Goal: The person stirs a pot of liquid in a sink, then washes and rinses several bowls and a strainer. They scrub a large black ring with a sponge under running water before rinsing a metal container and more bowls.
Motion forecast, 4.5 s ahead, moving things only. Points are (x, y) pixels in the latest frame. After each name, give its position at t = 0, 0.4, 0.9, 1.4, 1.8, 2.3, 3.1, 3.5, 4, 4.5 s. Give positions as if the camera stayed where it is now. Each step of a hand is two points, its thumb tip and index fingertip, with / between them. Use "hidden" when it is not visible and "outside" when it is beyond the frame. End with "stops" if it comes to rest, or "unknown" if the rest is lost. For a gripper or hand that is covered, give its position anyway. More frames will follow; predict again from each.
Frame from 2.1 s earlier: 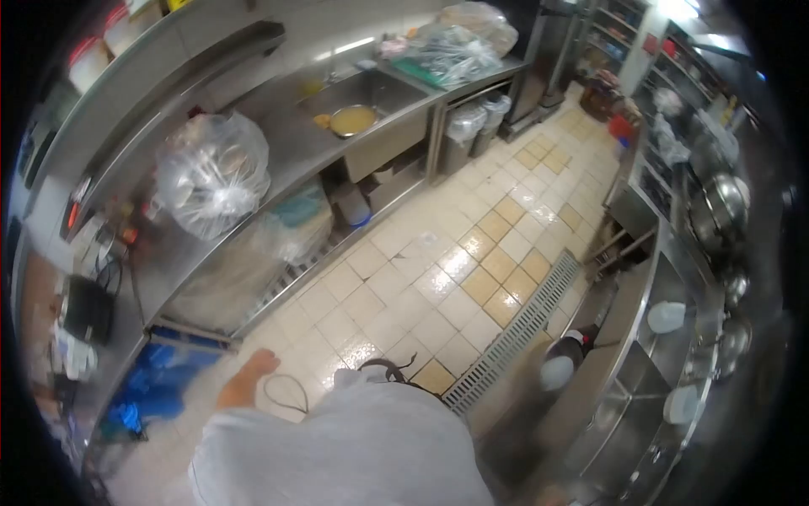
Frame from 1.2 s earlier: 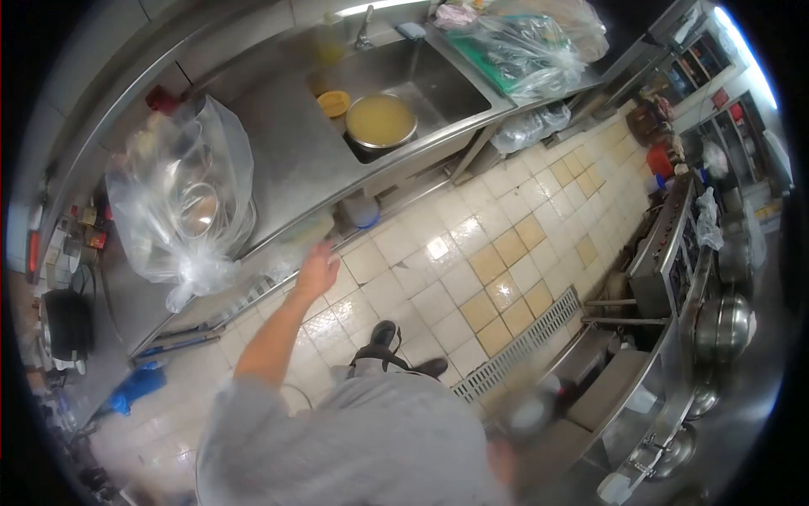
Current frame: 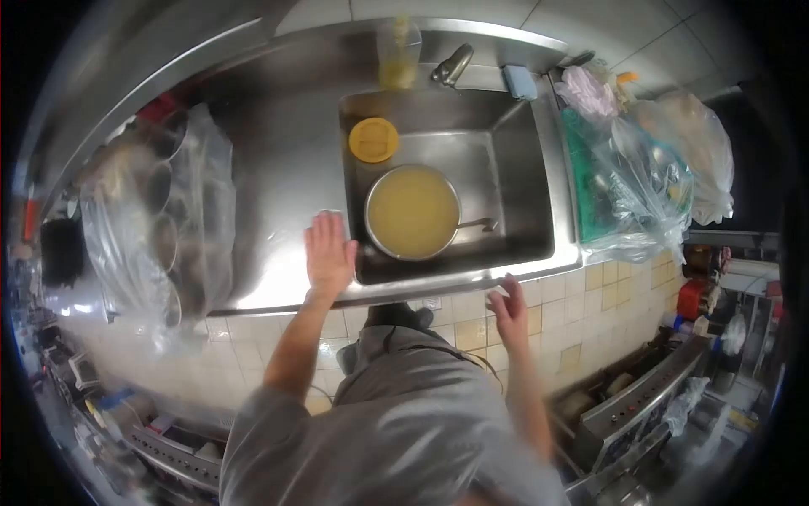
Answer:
large steel pot: (412, 213) (414, 210) (433, 193) stops
long-handled steel ladle: (463, 226) (463, 226) (464, 223) (490, 205) (455, 221) (474, 212) (472, 169) (455, 148) (471, 150) (437, 131)
left hand: (352, 245)/(330, 216) (380, 206)/(370, 190) (401, 193)/(395, 186) (429, 183)/(421, 177) (450, 192)/(443, 186) (476, 160)/(457, 140) (471, 100)/(465, 106) (439, 92)/(433, 96) (455, 95)/(460, 106) (448, 111)/(453, 106)
right hand: (493, 296)/(507, 276) (463, 219)/(469, 213) (451, 205)/(455, 198) (534, 195)/(534, 198) (551, 242)/(554, 237) (512, 232)/(514, 210) (501, 193)/(494, 195) (479, 173)/(473, 175) (500, 188)/(497, 189) (515, 164)/(502, 164)

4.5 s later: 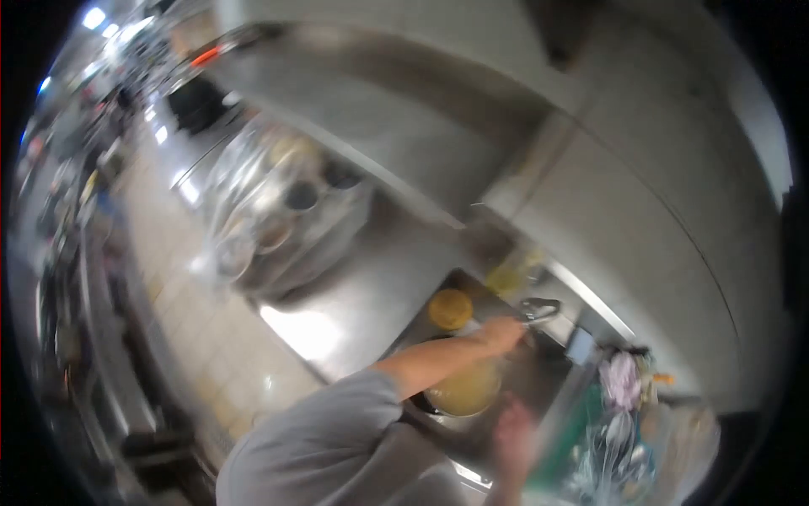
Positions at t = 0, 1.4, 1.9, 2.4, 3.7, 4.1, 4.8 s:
long-handled steel ladle: (496, 342) (441, 340) (409, 341) (438, 370) (568, 208) (514, 205) (494, 221)
left hand: (513, 339)/(518, 337) (461, 343)/(458, 336) (426, 340)/(425, 339) (454, 376)/(448, 373) (578, 211)/(569, 212) (518, 204)/(519, 200) (495, 212)/(492, 214)
right hand: (521, 406)/(513, 400) (513, 336)/(501, 333) (521, 309)/(501, 313) (536, 367)/(520, 361) (485, 434)/(477, 434) (483, 436)/(476, 438) (476, 421)/(471, 428)

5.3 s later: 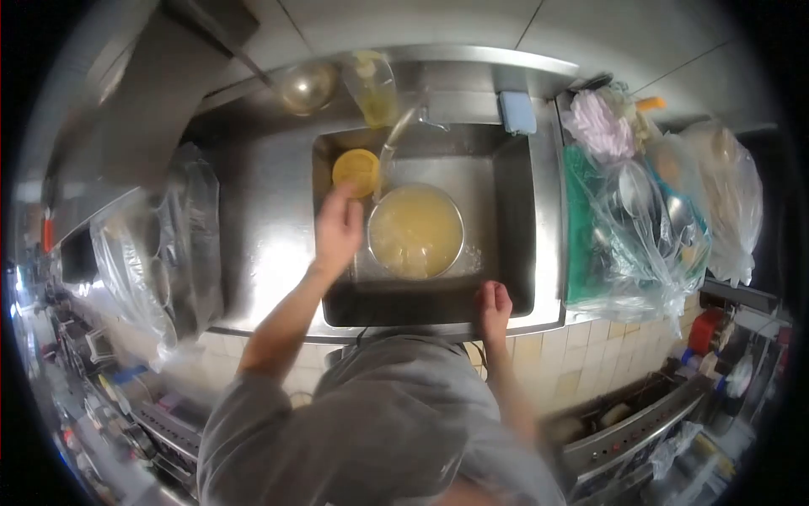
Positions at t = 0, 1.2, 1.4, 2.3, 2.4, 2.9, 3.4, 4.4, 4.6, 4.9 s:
round white bowl: hidden hidden hidden (442, 187) (427, 180) (403, 191) (401, 203) (429, 220) (451, 228) (400, 228)
left hand: (358, 205)/(350, 181) (407, 246)/(409, 242) (413, 237)/(416, 234) (410, 187)/(444, 165) (409, 166)/(434, 141) (366, 181)/(378, 151) (405, 173)/(425, 168) (405, 194)/(405, 180) (420, 206)/(426, 189) (346, 239)/(354, 205)
right hand: (490, 282)/(481, 288) (478, 296)/(481, 297) (478, 296)/(480, 298) (482, 292)/(485, 290) (477, 284)/(482, 276) (391, 197)/(396, 188) (410, 220)/(434, 195) (435, 253)/(434, 237) (469, 248)/(474, 235) (439, 263)/(449, 239)

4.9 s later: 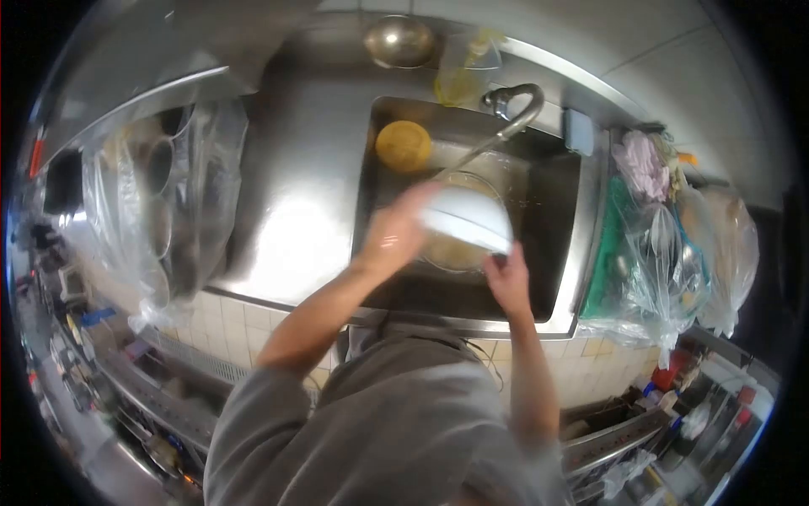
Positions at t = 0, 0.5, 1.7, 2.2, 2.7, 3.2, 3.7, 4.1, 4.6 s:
round white bowl: (465, 218) (291, 233) stops
square white bowl: hidden hidden hidden (480, 207) (469, 201) (454, 184) (456, 176) (478, 195) (460, 203)
left hand: (415, 218)/(436, 183) (272, 247)/(274, 247) (386, 244)/(387, 221) (472, 204)/(479, 184) (466, 171)/(462, 163) (455, 176)/(463, 159) (426, 174)/(433, 145) (478, 163)/(468, 151) (461, 178)/(476, 167)
right hand: (486, 259)/(498, 237) (470, 240)/(472, 230) (468, 233)/(471, 224) (508, 216)/(514, 213) (499, 213)/(500, 206) (476, 173)/(493, 155) (468, 195)/(479, 175) (485, 213)/(483, 205) (505, 196)/(505, 176)

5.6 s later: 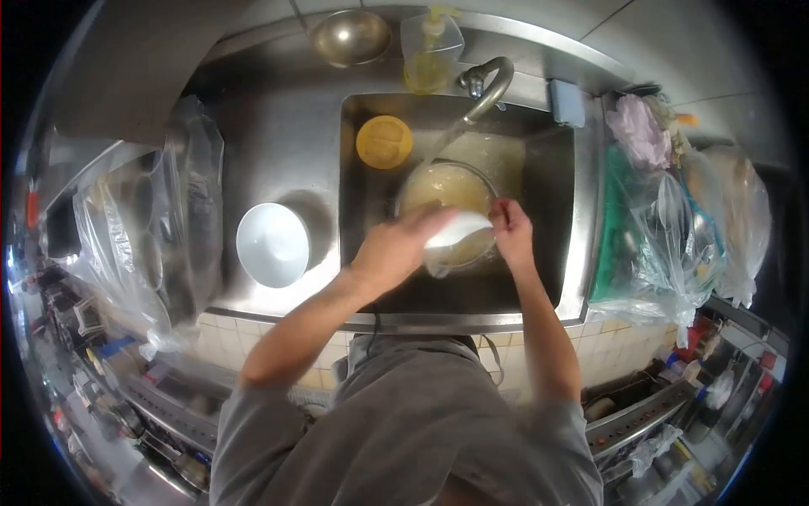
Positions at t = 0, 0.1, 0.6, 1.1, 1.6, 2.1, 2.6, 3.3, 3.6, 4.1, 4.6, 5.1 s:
square white bowl: (453, 229) (448, 234) (283, 154) (282, 137) stops
round metal mesh strainer: hidden hidden hidden hidden (447, 202) (498, 187) (470, 192) (484, 174) (473, 167) (462, 193) (453, 193) (452, 200)
blue sponge: (566, 104) (566, 104) (566, 104) (566, 104) (566, 104) (566, 104) (566, 104) (564, 97) (518, 135) (495, 138) (466, 142) (429, 148)
left hand: (418, 235)/(451, 212) (407, 243)/(443, 220) (253, 157)/(252, 143) (258, 150)/(245, 143) (402, 190)/(405, 172) (474, 180)/(466, 161) (454, 168)/(449, 167) (468, 150)/(457, 128) (456, 149)/(438, 140) (448, 169)/(440, 167) (416, 168)/(415, 164) (423, 183)/(427, 175)
right hand: (496, 206)/(495, 204) (477, 216)/(480, 209) (473, 234)/(477, 226) (458, 226)/(460, 214) (481, 216)/(474, 192) (542, 212)/(552, 186) (506, 209)/(507, 192) (560, 113)/(578, 98) (521, 152)/(529, 135) (452, 189)/(457, 171) (422, 188)/(423, 173) (440, 173)/(450, 143)

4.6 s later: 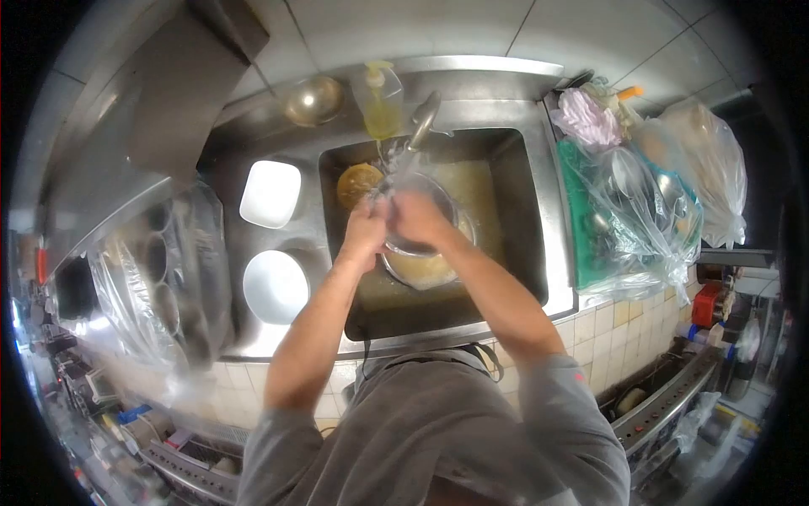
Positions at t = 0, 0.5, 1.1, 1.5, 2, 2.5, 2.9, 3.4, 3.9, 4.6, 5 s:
round metal mesh strainer: (420, 215) (419, 220) (439, 190) (442, 207) (435, 194) (438, 191) (440, 198) (439, 183) (442, 186) (444, 185) (431, 177)
blue sponge: (422, 169) (390, 180) (465, 179) (463, 180) (439, 182) (424, 203) (452, 157) (435, 205) (432, 199) (477, 226) (462, 224)
left hand: (384, 199)/(384, 198) (390, 210)/(395, 204) (413, 180)/(403, 149) (426, 183)/(440, 167) (419, 182)/(413, 169) (409, 169)/(401, 160) (412, 174)/(417, 159) (419, 168)/(420, 148) (426, 166)/(427, 150) (415, 164)/(405, 161) (401, 156)/(399, 160)
right hand: (394, 217)/(393, 204) (403, 199)/(404, 171) (462, 193)/(473, 183) (473, 198)/(478, 178) (449, 214)/(445, 185) (431, 208)/(429, 193) (462, 171)/(464, 151) (447, 217)/(444, 204) (438, 210)/(437, 193) (494, 216)/(488, 196) (487, 207)/(471, 195)

